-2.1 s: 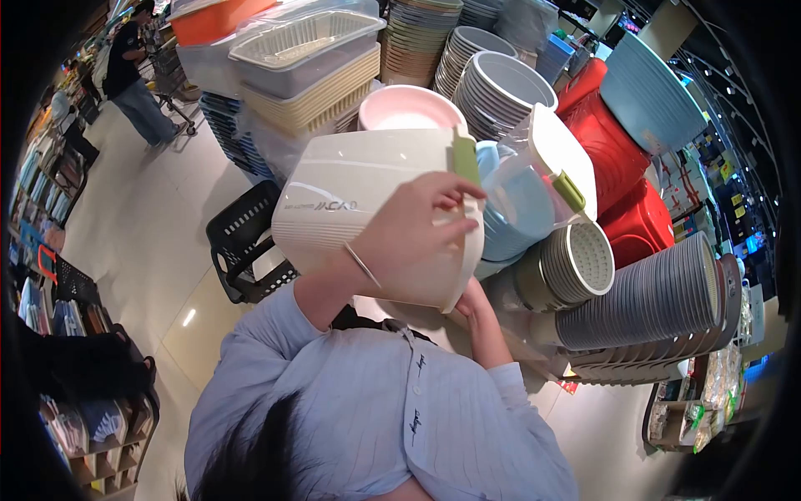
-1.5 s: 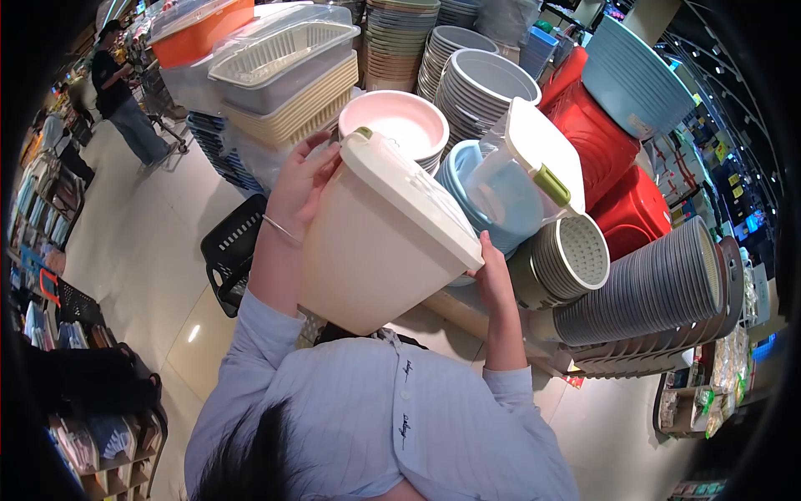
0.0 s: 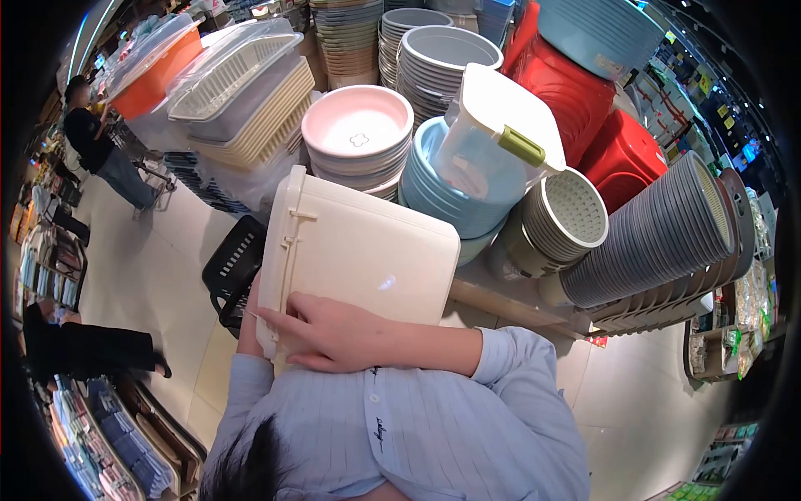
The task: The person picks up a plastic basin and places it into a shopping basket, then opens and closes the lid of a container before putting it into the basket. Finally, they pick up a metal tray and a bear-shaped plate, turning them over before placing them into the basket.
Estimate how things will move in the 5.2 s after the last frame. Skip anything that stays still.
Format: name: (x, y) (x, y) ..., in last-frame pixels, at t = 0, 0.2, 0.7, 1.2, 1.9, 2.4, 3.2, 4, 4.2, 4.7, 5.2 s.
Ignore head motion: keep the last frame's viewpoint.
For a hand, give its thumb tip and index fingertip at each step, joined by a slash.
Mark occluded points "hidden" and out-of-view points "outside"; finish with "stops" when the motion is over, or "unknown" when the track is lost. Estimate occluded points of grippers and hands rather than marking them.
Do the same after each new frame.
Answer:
white lidded plastic container with green latch: (357, 261) (350, 264) (336, 260) (311, 252) (159, 254) (202, 265) (231, 269) (222, 258) stops
black wheeled shopping basket: (233, 273) (233, 273) (233, 273) (233, 273) (233, 273) (233, 273) (233, 273) (233, 273) (195, 239) (194, 224) (194, 215)
left hand: (259, 286)/(279, 281) (256, 251)/(276, 246) (238, 236)/(256, 226) (232, 260)/(234, 247) (140, 316)/(126, 315) (202, 306)/(190, 305) (241, 305)/(237, 300) (225, 288)/(235, 290) (229, 312)/(236, 307) (236, 298)/(238, 303) (239, 276)/(238, 281)
right hand: (298, 360)/(268, 306) (299, 362)/(269, 302) (293, 385)/(259, 360) (294, 325)/(279, 298) (174, 248)/(188, 216) (211, 250)/(219, 242) (254, 266)/(261, 262) (232, 271)/(243, 271) (239, 294)/(245, 289) (244, 284)/(244, 280) (241, 262)/(242, 258)

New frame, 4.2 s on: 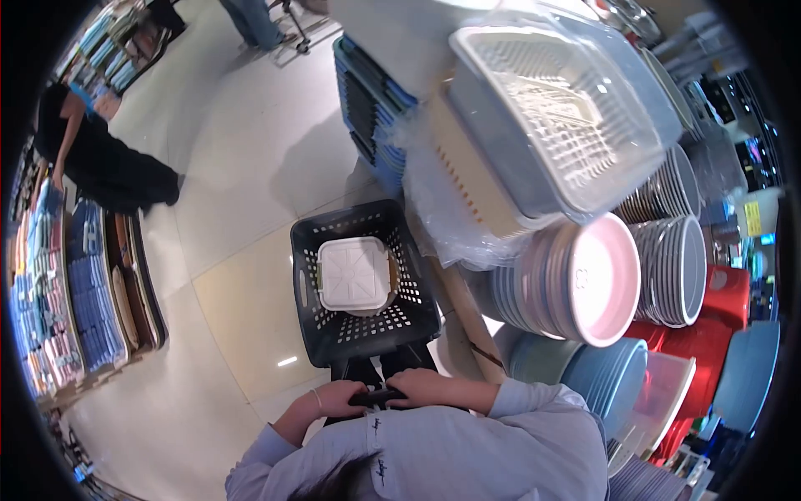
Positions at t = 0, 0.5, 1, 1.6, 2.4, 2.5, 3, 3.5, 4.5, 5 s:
black wheeled shopping basket: (362, 286) (401, 312) (430, 331) (428, 333) (422, 295) (413, 289) (331, 217) (257, 161) (267, 30) (268, 7)
left hand: (368, 418)/(368, 397) (378, 394)/(370, 388) (397, 373)/(385, 365) (389, 358)/(377, 348) (387, 338)/(371, 333) (388, 331)/(372, 330) (332, 281)/(320, 281) (283, 223)/(275, 224) (237, 104)/(237, 104) (239, 66)/(241, 65)
right hand: (391, 404)/(394, 388) (397, 385)/(397, 376) (407, 353)/(408, 345) (409, 348)/(407, 336) (392, 323)/(394, 312) (391, 317)/(392, 305) (343, 270)/(344, 261) (294, 219)/(301, 210) (249, 105)/(257, 103) (246, 69)/(254, 70)

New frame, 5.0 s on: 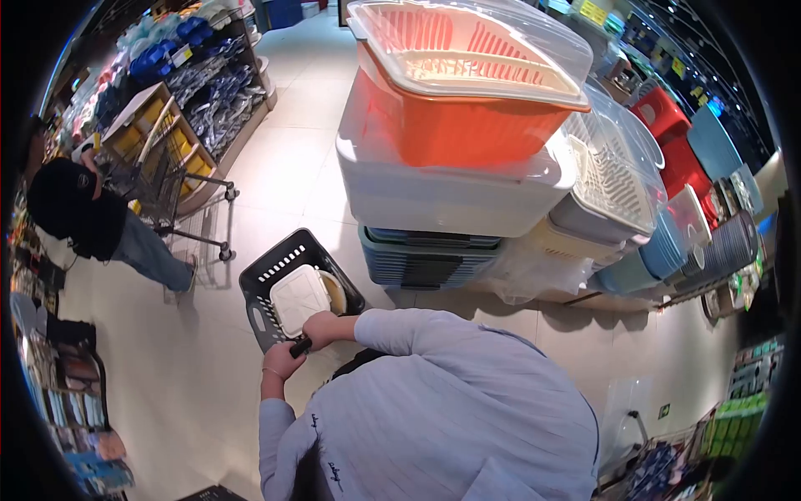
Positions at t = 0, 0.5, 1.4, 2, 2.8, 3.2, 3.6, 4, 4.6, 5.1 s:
black wheeled shopping basket: (298, 291) (292, 244) (318, 154) (333, 121) (350, 96) (355, 90) (358, 82) (359, 79) (364, 75) (376, 69)
left hand: (305, 356)/(296, 351) (265, 303)/(261, 296) (294, 190)/(290, 188) (324, 155)/(320, 155) (323, 116)/(321, 116) (329, 106)/(326, 107) (336, 97)/(334, 98) (339, 96)/(339, 97) (347, 88)/(343, 90) (359, 81)/(354, 83)
right hand: (315, 350)/(317, 341) (282, 302)/(289, 296) (312, 186)/(317, 188) (340, 156)/(342, 157) (336, 119)/(338, 121) (342, 108)/(343, 110) (348, 100)/(349, 102) (351, 95)/(353, 96) (358, 92)/(359, 91) (377, 79)/(379, 75)

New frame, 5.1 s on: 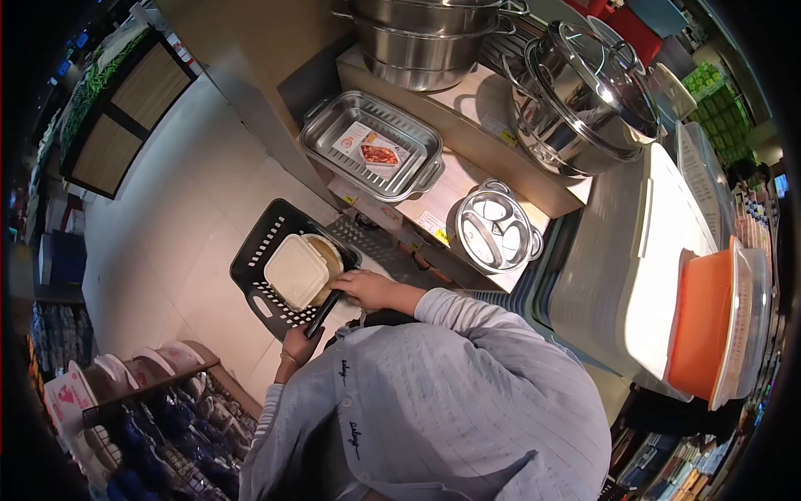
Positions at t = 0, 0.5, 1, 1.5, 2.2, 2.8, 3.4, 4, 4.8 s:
left hand: (323, 329)/(315, 331) (320, 323)/(314, 326) (322, 324)/(314, 328) (319, 320)/(312, 326) (317, 320)/(309, 325) (318, 321)/(310, 324) (319, 322)/(311, 326) (319, 322)/(311, 325) (303, 307)/(295, 313)
right hand: (347, 300)/(333, 287) (410, 208)/(421, 205) (424, 175)/(448, 169) (428, 175)/(429, 180) (426, 172)/(447, 165) (426, 165)/(432, 170) (411, 168)/(446, 164) (415, 167)/(445, 161) (420, 156)/(442, 146)

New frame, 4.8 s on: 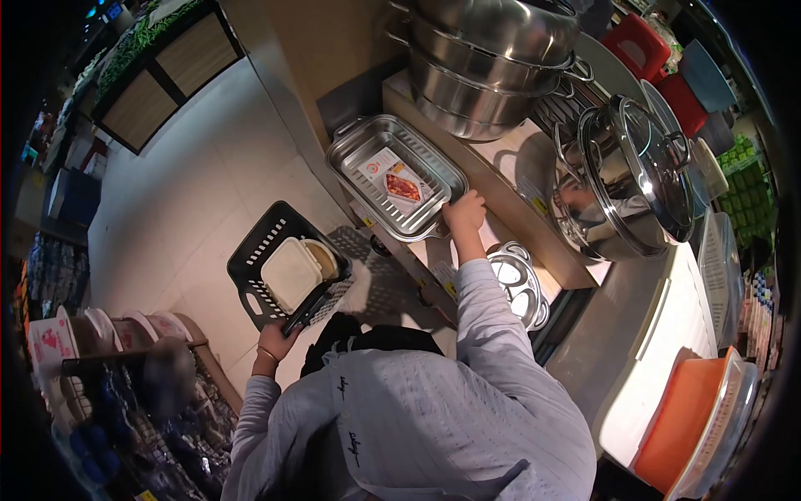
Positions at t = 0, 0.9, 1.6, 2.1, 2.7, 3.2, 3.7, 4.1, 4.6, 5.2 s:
black wheeled shopping basket: (288, 268) (267, 255) (274, 272) stops
rectangular steel tray with handles: (396, 177) (395, 178) (392, 174) (395, 176) (364, 180) (363, 192) (347, 193) (302, 202) (308, 218) (310, 203)
left hand: (300, 328)/(291, 331) (275, 301)/(265, 297) (334, 173)/(330, 158) (340, 168)/(333, 149) (280, 169)/(285, 157) (269, 197)/(278, 188) (239, 216)/(245, 205) (179, 233)/(197, 212) (198, 214)/(215, 189) (205, 207)/(215, 188)
right hand: (447, 204)/(471, 197) (453, 203)/(475, 200) (457, 206)/(479, 210) (460, 202)/(470, 212) (466, 208)/(470, 214) (518, 193)/(487, 175) (466, 197)/(476, 176) (469, 222)/(464, 222) (492, 184)/(464, 183) (450, 176)/(439, 186)

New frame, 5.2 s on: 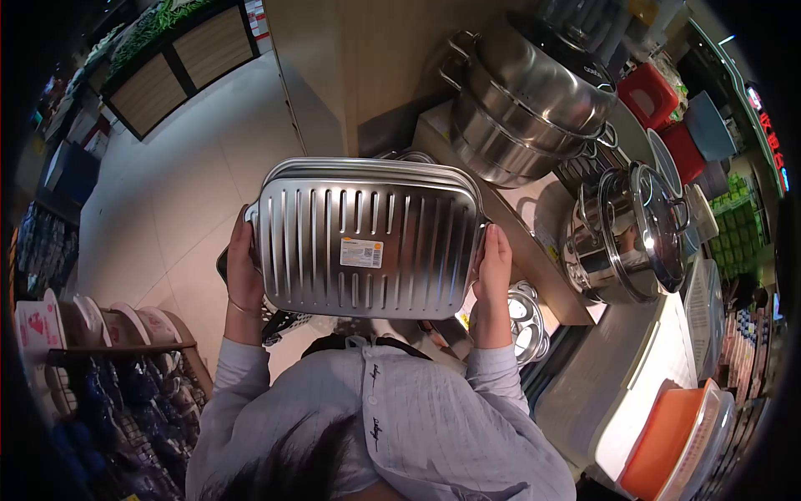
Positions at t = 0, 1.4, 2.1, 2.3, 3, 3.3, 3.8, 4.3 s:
rectangular steel tray with handles: (365, 238) (374, 233) (342, 238) (305, 224) (245, 249) (259, 263) (268, 269) (275, 280)
left hand: (248, 224)/(257, 204) (254, 217)/(277, 206) (197, 219)/(225, 204) (174, 240)/(202, 234) (212, 276)/(206, 278) (222, 268)/(217, 262) (238, 259)/(238, 251) (244, 267)/(242, 261)
right hand: (493, 226)/(482, 234) (481, 233)/(470, 230) (493, 242)/(470, 235) (480, 226)/(451, 211) (280, 224)/(283, 221) (302, 275)/(310, 279) (302, 286)/(307, 296) (307, 307)/(313, 310)

